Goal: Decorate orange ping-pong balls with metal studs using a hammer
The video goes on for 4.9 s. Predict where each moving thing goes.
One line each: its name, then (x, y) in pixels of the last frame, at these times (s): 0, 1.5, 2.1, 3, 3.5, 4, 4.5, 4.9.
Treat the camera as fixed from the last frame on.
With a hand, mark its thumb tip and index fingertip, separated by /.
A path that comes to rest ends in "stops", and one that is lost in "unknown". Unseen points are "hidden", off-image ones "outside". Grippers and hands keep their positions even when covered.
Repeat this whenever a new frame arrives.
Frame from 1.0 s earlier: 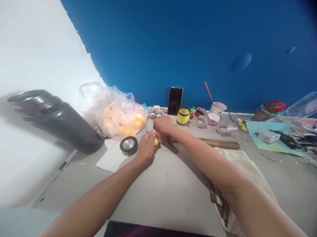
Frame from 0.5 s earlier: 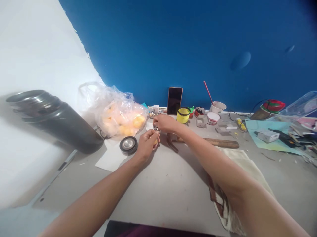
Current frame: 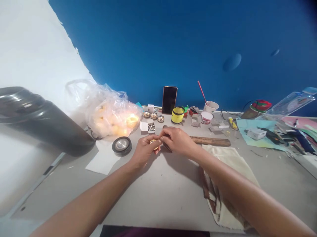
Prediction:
left hand: (163, 141)/(162, 143) (166, 144)/(163, 138) stops
right hand: (164, 138)/(160, 142) (165, 142)/(166, 142) (165, 144)/(165, 145) (165, 145)/(166, 146) (165, 146)/(166, 147) (166, 143)/(167, 145) stops

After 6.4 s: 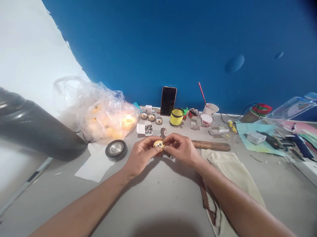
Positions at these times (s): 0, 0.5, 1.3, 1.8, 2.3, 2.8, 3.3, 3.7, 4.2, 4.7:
left hand: (163, 146)/(162, 142) (164, 147)/(161, 138) (161, 148)/(163, 136) (164, 149)/(167, 139) stops
right hand: (163, 148)/(163, 146) (161, 152)/(158, 145) (159, 152)/(159, 146) (159, 154)/(159, 145) (159, 156)/(159, 144) (160, 153)/(159, 141) (160, 149)/(156, 141) (161, 150)/(157, 140) (161, 152)/(157, 141) (162, 153)/(158, 140)

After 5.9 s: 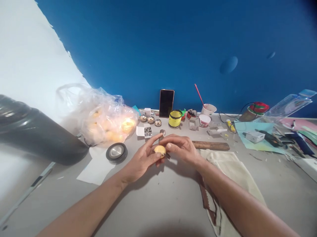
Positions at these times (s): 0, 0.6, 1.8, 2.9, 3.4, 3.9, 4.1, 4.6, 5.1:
orange ping-pong ball with metal studs: (160, 151) (162, 156) (156, 148) (152, 145) (148, 144) (150, 145) (151, 146) (152, 148) (153, 148)
left hand: (163, 151)/(164, 134) (165, 156)/(165, 133) (155, 140)/(162, 143) (153, 140)/(157, 138) (158, 148)/(153, 139) (158, 150)/(157, 144) (159, 152)/(157, 146) (158, 153)/(158, 147) (157, 153)/(159, 143)
right hand: (165, 147)/(160, 146) (162, 147)/(157, 157) (166, 142)/(166, 150) (171, 142)/(169, 138) (172, 142)/(171, 141) (171, 141)/(174, 138) (170, 142)/(172, 139) (169, 142)/(172, 140) (168, 135)/(173, 138)

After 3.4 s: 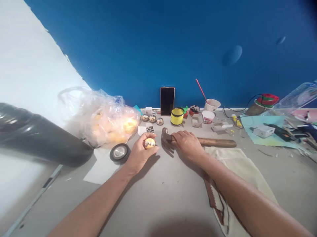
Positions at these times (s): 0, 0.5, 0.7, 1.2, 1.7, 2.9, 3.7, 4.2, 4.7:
orange ping-pong ball with metal studs: (150, 144) (153, 145) (153, 146) (154, 148) (156, 147) (152, 147) (153, 147) stops
claw hammer with wooden handle: (200, 142) (194, 142) (195, 142) (193, 143) (195, 140) (190, 139) (191, 139) (193, 141) (193, 142)
left hand: (160, 147)/(155, 138) (160, 149)/(159, 143) (162, 152)/(160, 145) (160, 153)/(160, 147) (160, 153)/(161, 142) (163, 150)/(160, 146) (157, 150)/(158, 146) (158, 150)/(158, 146) (161, 153)/(160, 147)
right hand: (174, 140)/(174, 139) (174, 140)/(176, 136) (172, 142)/(174, 138) (171, 141)/(175, 139) (170, 134)/(175, 137) (171, 137)/(174, 139) (167, 141)/(171, 139) stops

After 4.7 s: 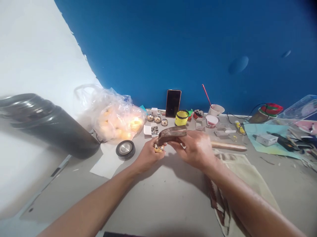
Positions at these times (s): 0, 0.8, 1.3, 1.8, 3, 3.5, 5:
orange ping-pong ball with metal studs: (158, 147) (158, 145) (151, 142) (146, 138) (148, 137) (158, 141) (162, 146)
claw hammer with wooden handle: (199, 142) (207, 140) (204, 145) stops
small metal stud: hidden hidden hidden hidden (152, 120) (168, 138) (167, 143)
left hand: (165, 152)/(165, 146) (160, 137)/(165, 144) (151, 134)/(155, 139) (143, 128)/(149, 134) (146, 129)/(151, 132) (165, 144)/(163, 137) (167, 148)/(169, 142)
right hand: (174, 139)/(177, 138) (182, 140)/(180, 136) (180, 138)/(180, 138) (157, 128)/(156, 127) (151, 120)/(151, 122) (169, 138)/(171, 141) (167, 143)/(169, 147)

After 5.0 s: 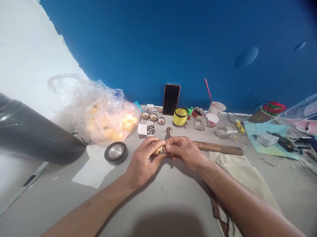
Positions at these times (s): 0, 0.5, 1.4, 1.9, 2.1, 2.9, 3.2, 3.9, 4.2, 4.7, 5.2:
orange ping-pong ball with metal studs: (159, 150) (161, 152) (160, 147) (156, 149) (156, 144) (161, 146) (161, 148) (156, 149) (154, 145) (152, 143) (155, 146)
left hand: (165, 152)/(168, 145) (164, 153)/(168, 147) (166, 152)/(165, 140) (155, 141)/(162, 145) (162, 148)/(162, 138) (163, 145)/(165, 137) (161, 142)/(165, 139) (159, 142)/(162, 143) (161, 150)/(158, 141) (158, 149)/(157, 140) (159, 152)/(162, 142)
right hand: (165, 148)/(167, 151) (163, 151)/(167, 152) (168, 142)/(171, 149) (175, 139)/(176, 142) (175, 139)/(176, 142) (175, 140)/(173, 143) (175, 140)/(174, 143) (178, 139)/(177, 138) (176, 146)/(177, 141) (176, 136)/(180, 132) (172, 141)/(176, 139)

